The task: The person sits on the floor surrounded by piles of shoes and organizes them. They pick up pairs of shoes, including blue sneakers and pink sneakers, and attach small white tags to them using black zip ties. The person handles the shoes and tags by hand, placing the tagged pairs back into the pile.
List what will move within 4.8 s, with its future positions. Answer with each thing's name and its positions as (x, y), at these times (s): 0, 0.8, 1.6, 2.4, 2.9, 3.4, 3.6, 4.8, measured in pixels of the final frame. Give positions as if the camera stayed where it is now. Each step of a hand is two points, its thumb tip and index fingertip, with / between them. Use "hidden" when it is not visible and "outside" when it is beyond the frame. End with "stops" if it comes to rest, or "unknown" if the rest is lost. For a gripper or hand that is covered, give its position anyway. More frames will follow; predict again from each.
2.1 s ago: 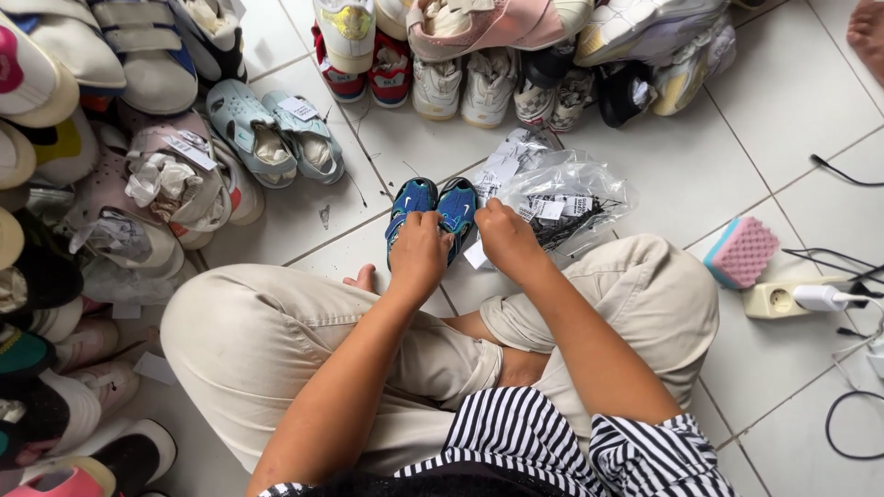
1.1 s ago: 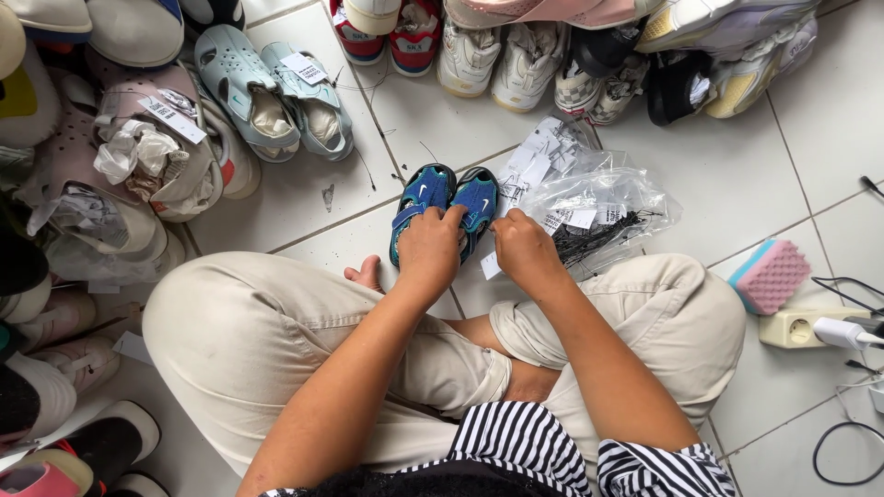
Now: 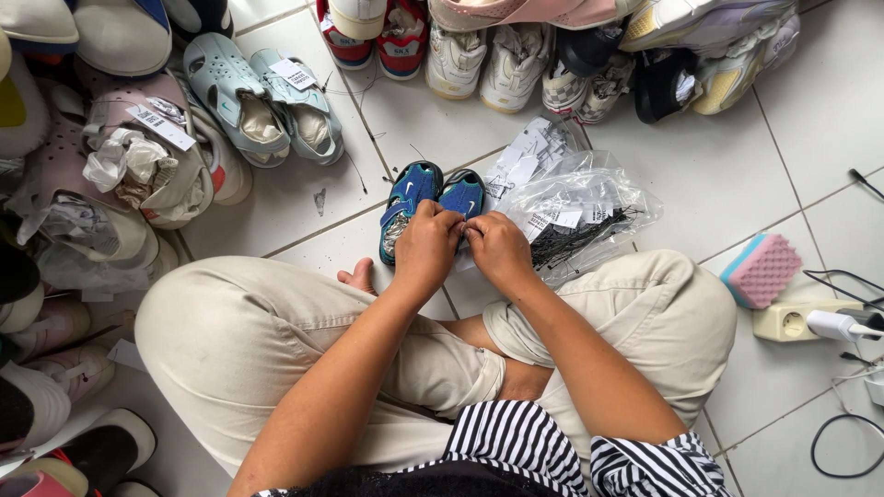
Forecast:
white barcode tag: hidden (470, 240) (474, 249) hidden hidden hidden hidden (439, 184)
left hand: (461, 225)/(461, 221) (454, 212)/(457, 197) (457, 211)/(459, 221) (448, 215)/(454, 225) (447, 204)/(454, 198) (428, 209)/(431, 198) (428, 211)/(429, 197) (400, 211)/(385, 198)
right hand: (469, 229)/(467, 226) (475, 211)/(469, 205) (472, 211)/(467, 207) (462, 211)/(458, 216) (475, 211)/(477, 183) (472, 243)/(479, 219) (482, 234)/(486, 208) (450, 247)/(475, 221)

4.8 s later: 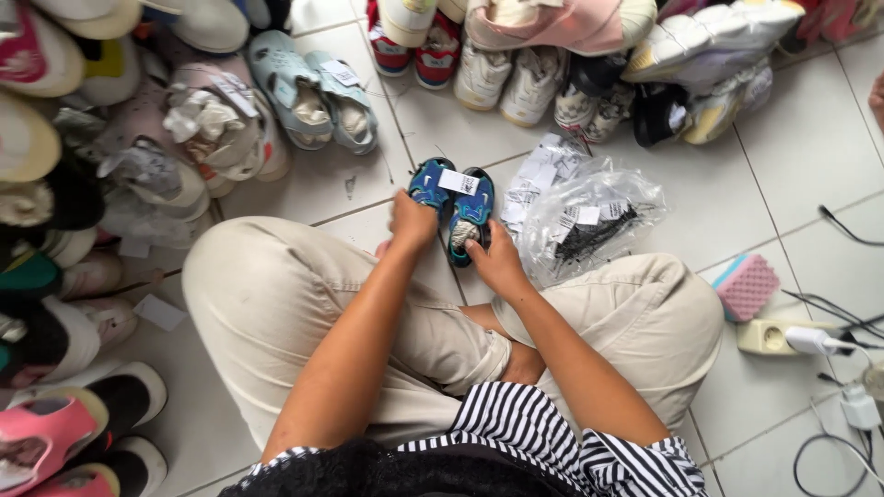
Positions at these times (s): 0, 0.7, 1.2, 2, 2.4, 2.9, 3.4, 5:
blue toddler sandal: (427, 193) (427, 202) (356, 106) (271, 39) (280, 58) (277, 56) (267, 64) (280, 82)
blue toddler sandal: (471, 215) (464, 213) (412, 125) (325, 79) (332, 84) (339, 86) (317, 67) (323, 76)
white barcode tag: (459, 182) (456, 185) (403, 91) (325, 41) hidden hidden hidden hidden
left hand: (421, 202)/(407, 192) (440, 226)/(413, 210) (377, 166)/(343, 106) (312, 112)/(271, 47) (305, 112)/(268, 66) (301, 106)/(271, 60) (274, 106)/(245, 59) (385, 320)/(381, 299)
right hand: (465, 239)/(487, 219) (455, 255)/(483, 216) (415, 187)/(422, 137) (325, 117)/(342, 88) (325, 121)/(355, 92) (328, 112)/(364, 95) (324, 106)/(338, 76) (551, 312)/(538, 285)

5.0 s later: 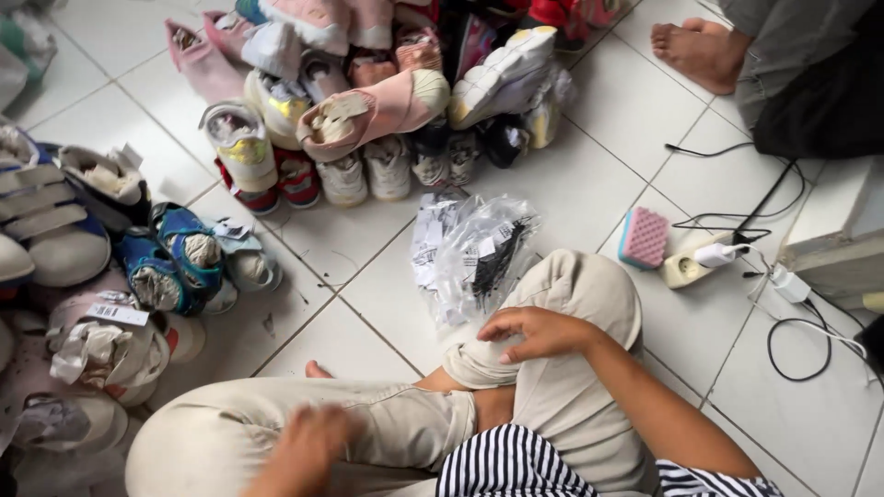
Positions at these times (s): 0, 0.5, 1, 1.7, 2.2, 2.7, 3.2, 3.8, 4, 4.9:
pink mesh sneaker: (370, 68) (370, 68) (370, 68) (396, 79) (388, 73) (392, 5) (398, 211) (377, 297) (383, 298) (343, 309)
pink mesh sneaker: (417, 47) (417, 47) (417, 47) (436, 53) (431, 47) (473, 47) (469, 204) (424, 278) (425, 279) (399, 283)
right hand: (500, 354)/(480, 333) outside (501, 279)/(478, 261) (425, 78)/(435, 52) (435, 74)/(443, 69) (500, 61)/(506, 53) (465, 294)/(496, 291) (447, 352)/(457, 342) (449, 346)/(461, 338) (437, 339)/(443, 331)

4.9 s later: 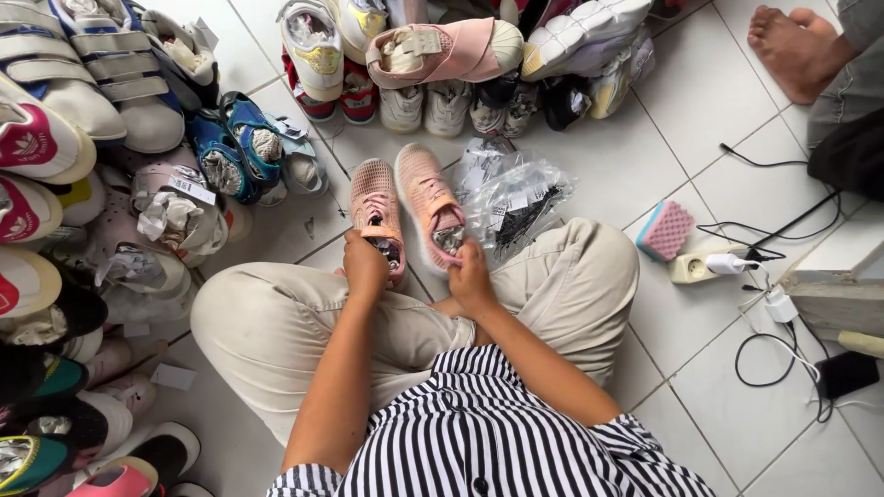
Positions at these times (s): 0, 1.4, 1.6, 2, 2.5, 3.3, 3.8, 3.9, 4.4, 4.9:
left hand: (374, 256)/(359, 238) (475, 179)/(477, 168) (468, 179)/(471, 169) (475, 191)/(490, 180) (481, 192)/(483, 187) (481, 196)/(484, 190) (473, 205)/(482, 194) (475, 210)/(484, 194) (495, 227)/(502, 201) (485, 240)/(493, 220)
right hand: (452, 265)/(459, 259) (512, 195)/(509, 195) (513, 200)/(524, 196) (514, 196)/(508, 186) (515, 197)/(508, 190) (503, 184)/(512, 185) (524, 212)/(529, 214) (530, 212)/(535, 213) (565, 202)/(567, 198) (557, 202)/(571, 191)

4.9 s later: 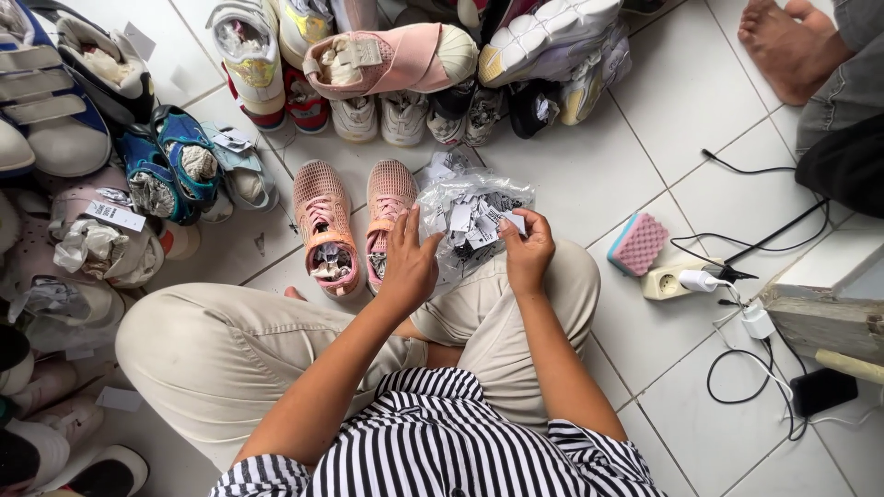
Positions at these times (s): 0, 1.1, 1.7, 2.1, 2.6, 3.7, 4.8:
white barcode tag: (511, 222) (454, 259) (393, 290) (400, 299) (401, 302) (405, 304) hidden
bundle of black zip ties: (472, 244) (472, 244) (472, 244) (472, 244) (472, 244) (472, 244) (483, 207)
left hand: (430, 259)/(440, 238) (451, 243)/(451, 241) (387, 270)/(392, 275) (391, 276)/(396, 283) (400, 284)/(402, 294) (399, 286)/(403, 293) (464, 215)/(456, 214)
right hand: (506, 220)/(521, 209) (449, 268)/(457, 262) (468, 243)/(467, 232) (471, 239)/(473, 231) (467, 251)/(463, 245) (514, 194)/(512, 192) (523, 197)/(528, 180)

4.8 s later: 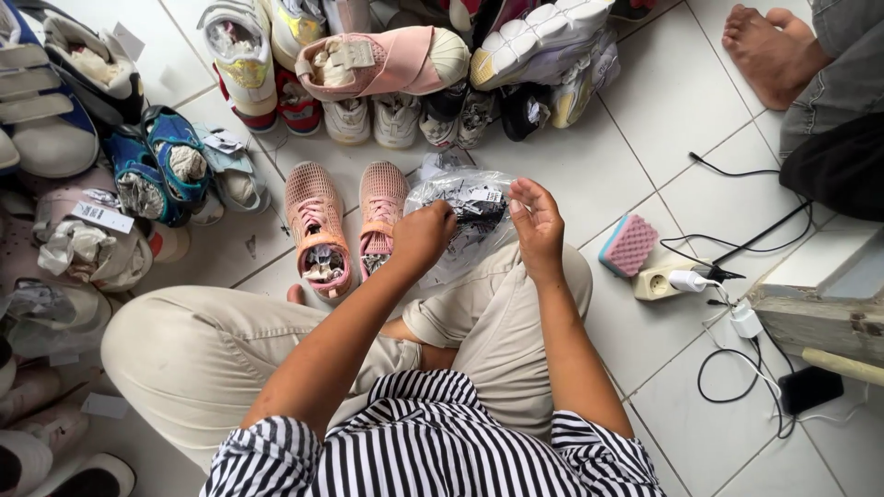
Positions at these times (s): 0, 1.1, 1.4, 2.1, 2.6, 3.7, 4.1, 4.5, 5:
bundle of black zip ties: (474, 211) (470, 194) (465, 189) (461, 204) (464, 208) (452, 215) (460, 210) (456, 206) (463, 197)
single black zip tie: hidden hidden hidden (496, 205) (497, 198) (539, 216) (564, 210) (510, 214) (457, 218)
left hand: (455, 220)/(447, 219) (468, 232)/(455, 211) (477, 218)/(466, 211) (454, 224)/(441, 228) (446, 225)/(436, 226) (444, 225)/(431, 227) (456, 216)/(438, 222) (437, 209)/(431, 204) (347, 242)/(358, 242)
right hand: (513, 202)/(518, 184) (492, 212)/(493, 207) (480, 217)/(481, 214) (500, 208)/(504, 206) (510, 206)/(511, 202) (581, 207)/(577, 201) (614, 200)/(617, 193) (456, 259)/(450, 248) (458, 221)/(452, 216)

